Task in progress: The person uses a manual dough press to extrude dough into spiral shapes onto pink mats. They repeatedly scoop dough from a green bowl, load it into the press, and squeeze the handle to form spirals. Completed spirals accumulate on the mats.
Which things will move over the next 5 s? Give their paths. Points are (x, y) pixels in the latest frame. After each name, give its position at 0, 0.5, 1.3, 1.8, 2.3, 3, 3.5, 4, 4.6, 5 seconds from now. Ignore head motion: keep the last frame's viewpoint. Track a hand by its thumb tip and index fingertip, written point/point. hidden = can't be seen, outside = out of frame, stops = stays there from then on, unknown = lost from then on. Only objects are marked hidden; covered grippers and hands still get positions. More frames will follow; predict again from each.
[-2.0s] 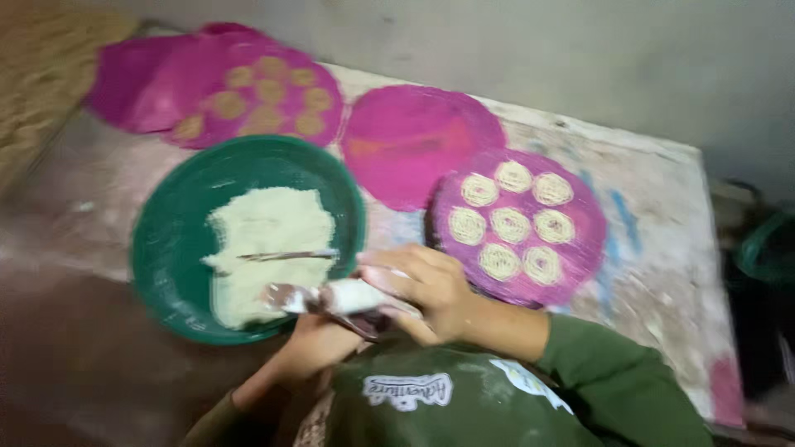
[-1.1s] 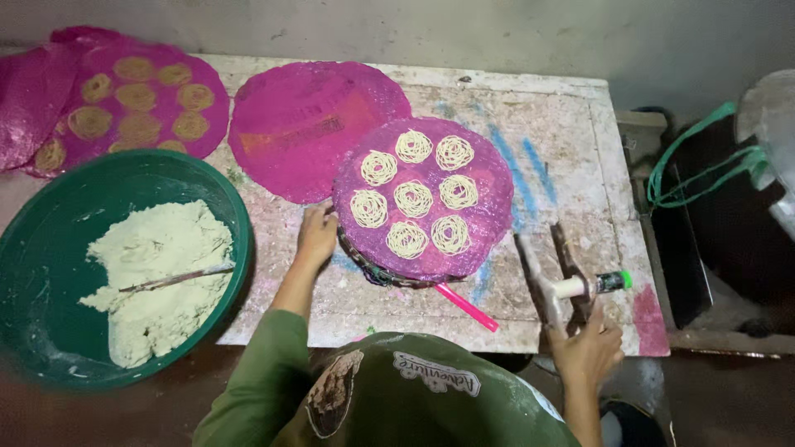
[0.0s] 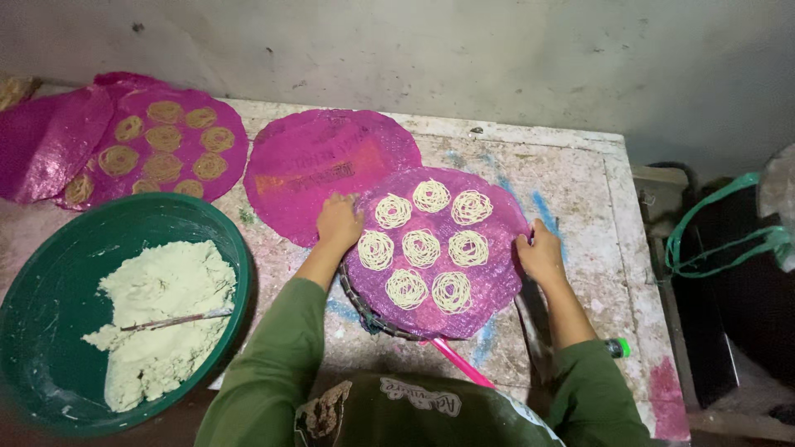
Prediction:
manual dough press: (559, 348) (559, 348) (559, 348) (578, 363) (594, 353) (633, 310) (653, 281) (717, 345) (588, 287) (584, 278)
round pink mat: (435, 252) (432, 256) (573, 182) stops
round pink mat with orange stripe: (327, 171) (327, 171) (327, 171) (327, 171) (357, 139) (430, 239) (480, 243) (471, 248) (450, 251) (459, 253)
left hand: (363, 210)/(358, 193) (364, 211)/(360, 205) (440, 163)/(423, 151) (342, 243)/(341, 219) (316, 138)/(315, 135) (448, 297)/(456, 277) (469, 257)/(485, 243) (394, 197)/(407, 195) (405, 192)/(408, 173) (429, 196)/(437, 184)
right hand: (517, 231)/(527, 230) (514, 239)/(524, 236) (689, 161)/(696, 146) (538, 400)/(597, 338) (573, 390)/(634, 376) (606, 368)/(593, 328) (625, 354)/(619, 288) (689, 408)/(679, 362) (583, 356)/(569, 325) (582, 359)/(560, 311)

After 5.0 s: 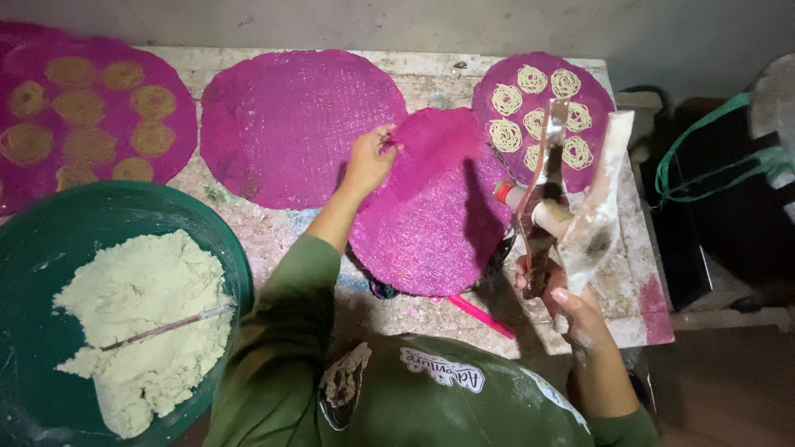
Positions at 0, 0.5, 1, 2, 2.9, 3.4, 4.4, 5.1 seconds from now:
manual dough press: (565, 223) (439, 246) (423, 207) (412, 190) (409, 204) (383, 169) (386, 151) (408, 134)
left hand: (395, 145)/(402, 132) (325, 163)/(389, 135) (329, 169)/(334, 149) (316, 140)/(331, 140) (285, 143)/(333, 127) (281, 128)/(307, 133) (322, 143)/(356, 155) (326, 171)/(316, 153)
right hand: (558, 292)/(533, 249) (507, 268)/(463, 279) (478, 216)/(469, 258) (458, 210)/(476, 244) (460, 210)/(458, 243) (427, 178)/(445, 209) (423, 163)/(432, 183) (443, 155)/(442, 179)

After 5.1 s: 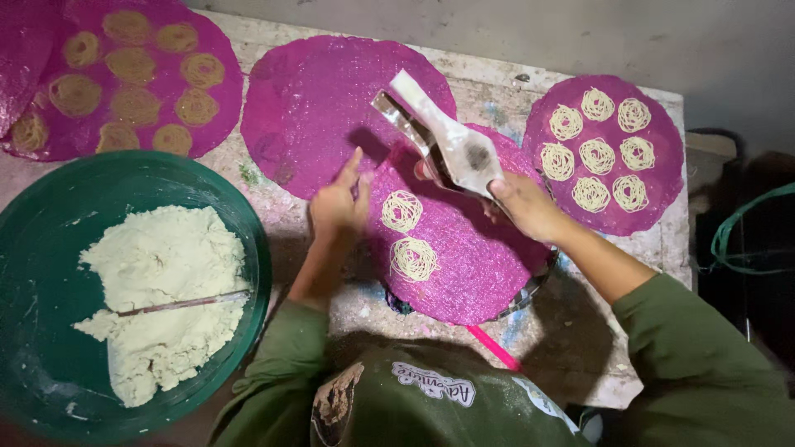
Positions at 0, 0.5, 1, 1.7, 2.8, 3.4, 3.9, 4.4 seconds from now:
manual dough press: (460, 155) (447, 137) (444, 127) (459, 128) (480, 125) (484, 129) (501, 123) (537, 99)
left hand: (368, 176)/(359, 153) (357, 68)/(380, 84) (357, 61)/(378, 78) (404, 100)/(433, 129) (405, 42)/(420, 73) (411, 56)/(424, 80) (456, 75)/(483, 115) (460, 113)/(448, 78)
right hand: (491, 182)/(484, 202) (480, 157)/(489, 182) (477, 147)/(482, 161) (493, 148)/(498, 168) (513, 148)/(516, 152) (515, 147)/(516, 163) (539, 146)/(536, 157) (551, 139)/(562, 132)

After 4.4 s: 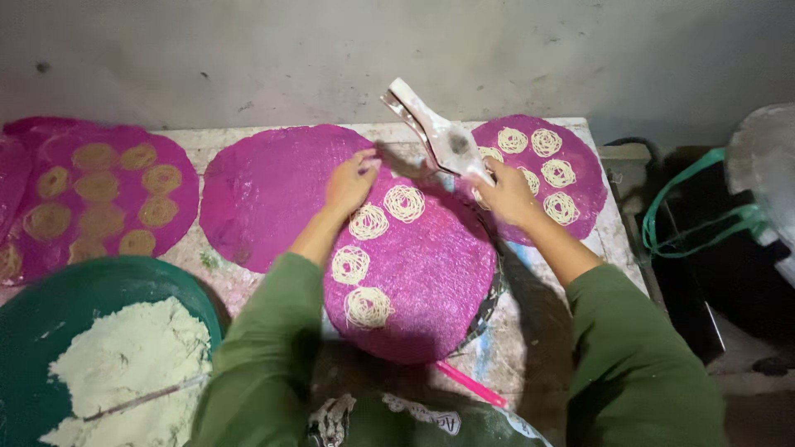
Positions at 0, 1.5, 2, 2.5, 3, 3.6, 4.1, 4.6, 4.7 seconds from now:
manual dough press: (450, 145) (60, 377) outside (0, 429) (12, 444) (8, 443) outside outside outside
long flat metal spatula: (149, 387) (149, 387) (149, 387) (149, 387) (149, 387) (149, 387) (149, 387) (149, 387) (128, 376)
golden-brown dough spiral: (128, 236) (128, 236) (128, 236) (155, 196) (174, 168) (126, 205) (96, 204) (87, 222) (87, 222)
left hand: (387, 169)/(373, 143) (134, 387)/(146, 388) (39, 422)/outside (52, 432)/outside (45, 429)/outside outside (27, 425)/outside (30, 440)/outside (46, 434)/(19, 431)
right hand: (469, 174)/(480, 167) (85, 342)/(9, 324) (45, 394)/(33, 380) (81, 233)/(35, 236) (176, 196)/(149, 189) (125, 188)/(117, 185) (108, 181)/(97, 178) (137, 298)/(127, 296) (168, 370)/(164, 357)

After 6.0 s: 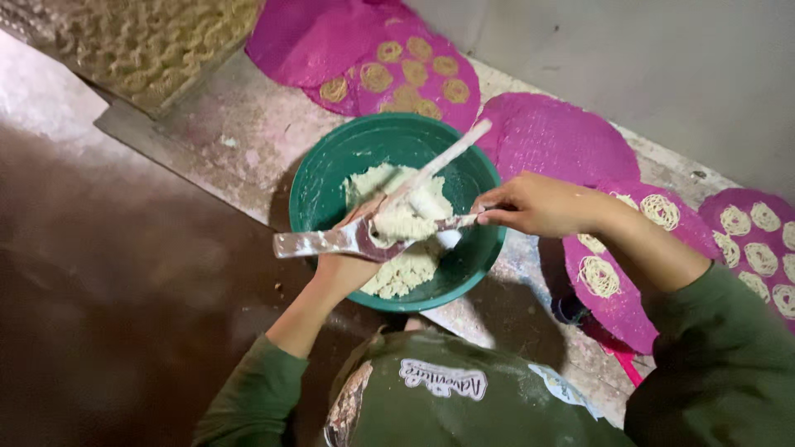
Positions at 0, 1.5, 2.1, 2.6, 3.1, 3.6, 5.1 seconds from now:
manual dough press: (376, 231) (376, 214) (363, 209) (347, 204) (334, 200) (366, 221) (574, 302)
long flat metal spatula: (457, 222) (471, 195) (431, 208) (458, 174) (463, 188) (437, 211) (371, 245)
left hand: (403, 244)/(386, 197) (393, 223)/(374, 168) (387, 224)/(381, 175) (372, 215)/(363, 168) (359, 208)/(345, 167) (378, 232)/(373, 193) (560, 337)/(572, 305)
right hand: (476, 218)/(469, 215) (442, 212)/(441, 208) (413, 221)/(404, 207) (432, 188)/(421, 185) (433, 200)/(419, 194) (406, 221)/(396, 217) (661, 343)/(727, 308)

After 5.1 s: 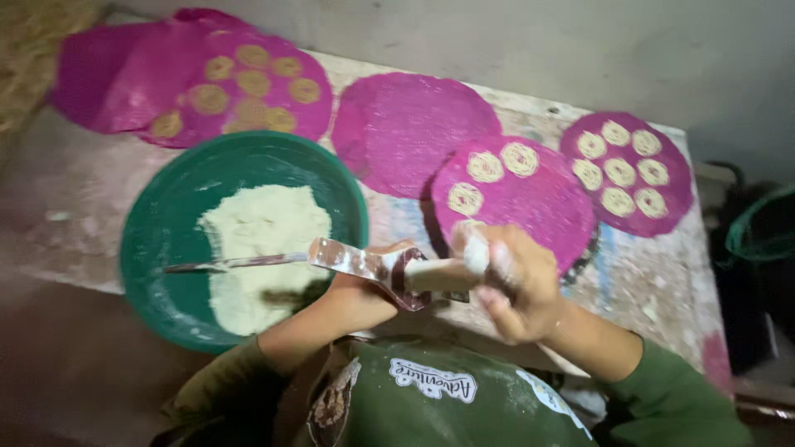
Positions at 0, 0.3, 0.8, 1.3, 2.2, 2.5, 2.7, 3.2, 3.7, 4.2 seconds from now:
manual dough press: (407, 273) (487, 269) (602, 244) (588, 236) (519, 237) (527, 224) (523, 234) (524, 233) (540, 229) (550, 208)
round pink mat with orange stripe: (513, 209) (513, 209) (513, 209) (502, 213) (534, 200) stops
dark woven bamboo tray: hidden hidden hidden (498, 227) (529, 220) stops
left hand: (416, 307)/(422, 272) (496, 295)/(490, 275) (453, 255)/(411, 231) (428, 224)/(415, 199) (450, 177)/(460, 176) (461, 163)/(472, 165) (453, 172)/(463, 173) (466, 173)/(498, 185) (475, 224)/(473, 211) (465, 132)/(493, 145)
right hand: (484, 286)/(496, 245) (528, 299)/(538, 247) (620, 317)/(587, 257) (615, 298)/(579, 276) (557, 259)/(552, 304) (567, 246)/(562, 279) (557, 254)/(561, 299) (566, 250)/(558, 278) (580, 250)/(561, 267) (585, 220)/(573, 263)

